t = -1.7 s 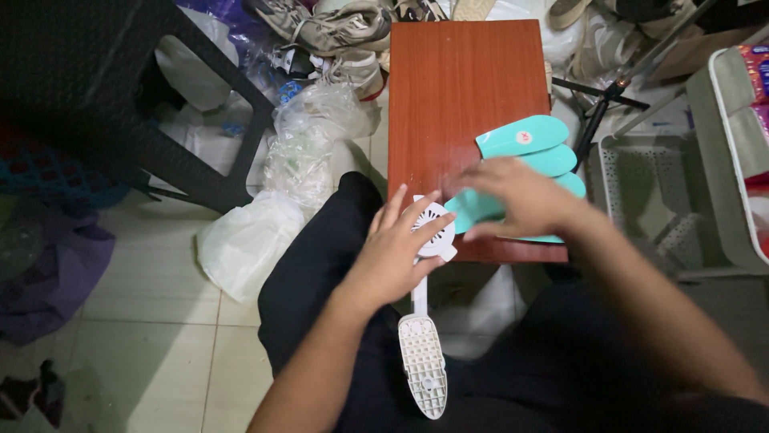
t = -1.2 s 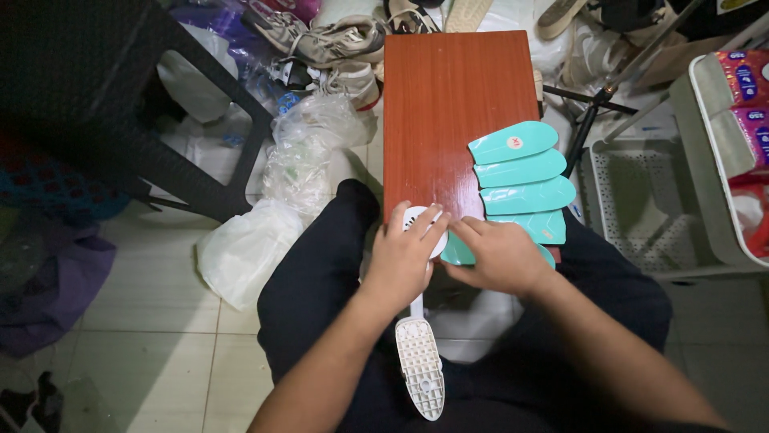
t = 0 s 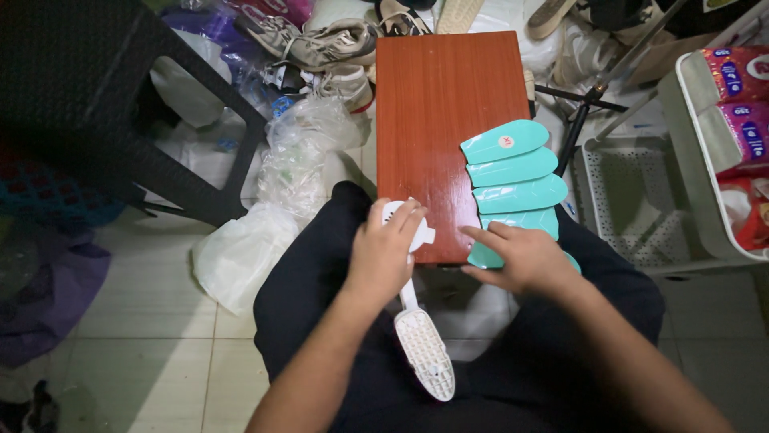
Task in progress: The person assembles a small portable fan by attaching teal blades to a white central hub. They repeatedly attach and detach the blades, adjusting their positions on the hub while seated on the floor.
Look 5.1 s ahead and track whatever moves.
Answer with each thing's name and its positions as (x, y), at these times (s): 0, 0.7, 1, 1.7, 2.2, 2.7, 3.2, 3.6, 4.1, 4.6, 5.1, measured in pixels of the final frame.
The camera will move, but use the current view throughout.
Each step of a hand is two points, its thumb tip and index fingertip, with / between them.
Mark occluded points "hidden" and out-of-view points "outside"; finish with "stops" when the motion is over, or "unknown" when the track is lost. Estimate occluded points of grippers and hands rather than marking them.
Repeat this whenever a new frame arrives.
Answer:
white fan hub with stem and base: (411, 235) (423, 239) (421, 237) (418, 234) (423, 234) (433, 243) (443, 242) (449, 244) (456, 244) (467, 245) (464, 241)
rounded teal fan blade: (519, 259) (571, 126) (518, 123) (502, 126) (506, 120) stops
teal fan blade with broken tip: (523, 221) (523, 221) (523, 221) (523, 221) (523, 221) (523, 221) (523, 221) (523, 220) (542, 244) (560, 238) (543, 255)
left hand: (406, 249)/(423, 209) (424, 256)/(441, 221) (421, 258)/(439, 220) (419, 255)/(436, 217) (423, 251)/(436, 204) (439, 264)/(453, 219) (445, 269)/(463, 230) (449, 273)/(472, 236) (454, 274)/(480, 237) (449, 273)/(480, 252) (456, 277)/(482, 249)
right hand: (472, 272)/(462, 228) (521, 132)/(506, 122) (489, 124)/(477, 119) (477, 144)/(471, 127) (452, 306)/(444, 284) (424, 316)/(420, 284) (532, 236)/(543, 230) (538, 224)/(559, 210) (558, 249)/(557, 217) (569, 242)/(572, 215) (550, 259)/(554, 242)

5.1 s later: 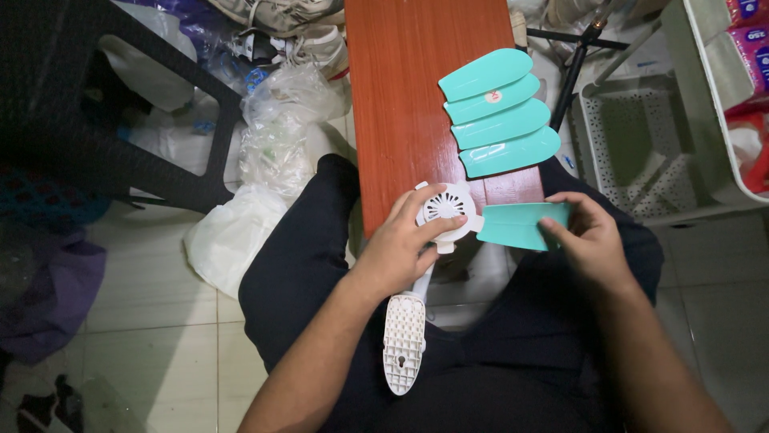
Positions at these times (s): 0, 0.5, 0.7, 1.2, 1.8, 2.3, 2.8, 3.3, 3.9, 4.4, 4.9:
teal fan blade with broken tip: (524, 225) (525, 228) (522, 231) (519, 234) (496, 279) (458, 295) (411, 300) (398, 299) (390, 295) (385, 295) (380, 294)
rounded teal fan blade: (509, 153) (509, 153) (509, 153) (509, 153) (509, 153) (496, 163) (502, 189) (518, 183) (532, 196) (520, 211) (516, 211)
left hand: (440, 253)/(464, 222) (442, 252)/(464, 222) (441, 252)/(465, 223) (436, 249)/(465, 225) (450, 245)/(455, 223) (457, 251)/(439, 227) (444, 239)/(460, 216) (450, 255)/(452, 223) (439, 254)/(451, 222) (436, 253)/(455, 224) (434, 257)/(458, 230)
right hand: (543, 223)/(547, 204) (546, 226)/(550, 205) (543, 229)/(545, 207) (536, 231)/(537, 212) (548, 187)/(548, 174) (529, 158)/(548, 132) (536, 189)/(532, 171) (541, 198)/(537, 160) (537, 200)/(523, 180) (521, 210)/(514, 189) (513, 210)/(502, 187)

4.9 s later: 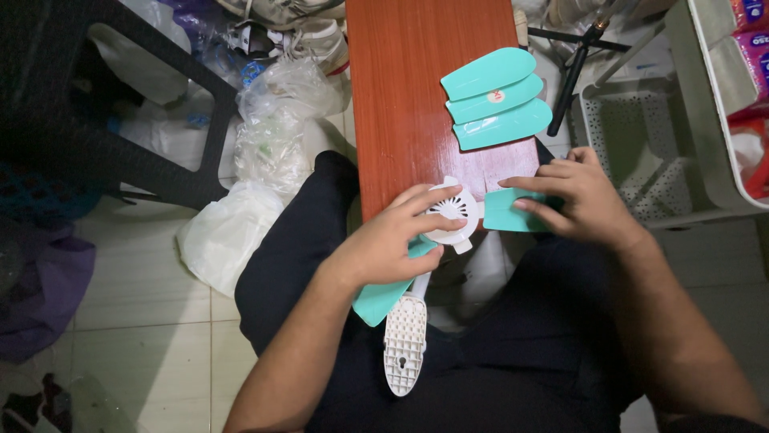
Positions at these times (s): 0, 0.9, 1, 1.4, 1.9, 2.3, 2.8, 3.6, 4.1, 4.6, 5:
teal fan blade with broken tip: (384, 291) (381, 287) (380, 286) (348, 246) (366, 182) (365, 174) (380, 159) (408, 144) (415, 143) stops
rounded teal fan blade: (519, 210) (514, 213) (513, 216) (514, 233) (499, 296) (478, 300) (450, 311) (417, 309) (414, 310) stops
rounded teal fan blade: (502, 125) (502, 125) (502, 125) (502, 125) (502, 125) (503, 131) (492, 164) (510, 181) stops
left hand: (436, 256)/(461, 229) (451, 249)/(459, 226) (450, 250)/(459, 226) (444, 250)/(463, 227) (460, 254)/(450, 227) (443, 242)/(458, 213) (443, 247)/(457, 224) (446, 250)/(456, 235) stops
right hand: (516, 210)/(505, 187) (505, 213)/(500, 193) (505, 214)/(499, 195) (504, 227)/(515, 226) (511, 174)/(514, 167) (505, 169)/(501, 149) (495, 173)/(512, 162) (504, 179)/(500, 164) (500, 177)/(496, 163) (496, 179)/(494, 162) (493, 180)/(491, 167)

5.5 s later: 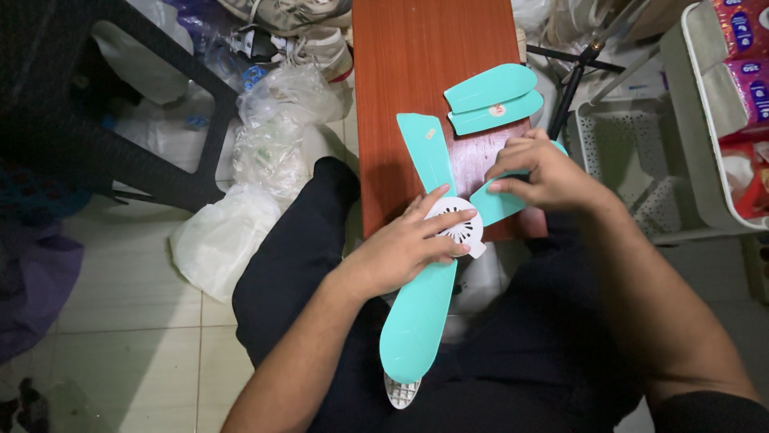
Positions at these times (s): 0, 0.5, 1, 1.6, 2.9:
teal fan blade with broken tip: (427, 150) (446, 151) (517, 195) (523, 264) (512, 284)
rounded teal fan blade: (417, 320) (387, 310) (352, 199) (408, 153) (430, 144)
rounded teal fan blade: (511, 189) (515, 211) (507, 298) (430, 323) (400, 320)
teal fan blade with round sticker: (496, 113) (496, 113) (496, 113) (493, 121) (511, 186)
left hand: (451, 264)/(464, 253) (440, 253)/(460, 224) (464, 244)/(449, 217) (455, 254)/(471, 230) (449, 251)/(462, 224)
right hand: (492, 195)/(490, 187) (493, 203)/(495, 196) (485, 271)/(495, 265) (517, 133)/(509, 112) (514, 212)/(497, 171)

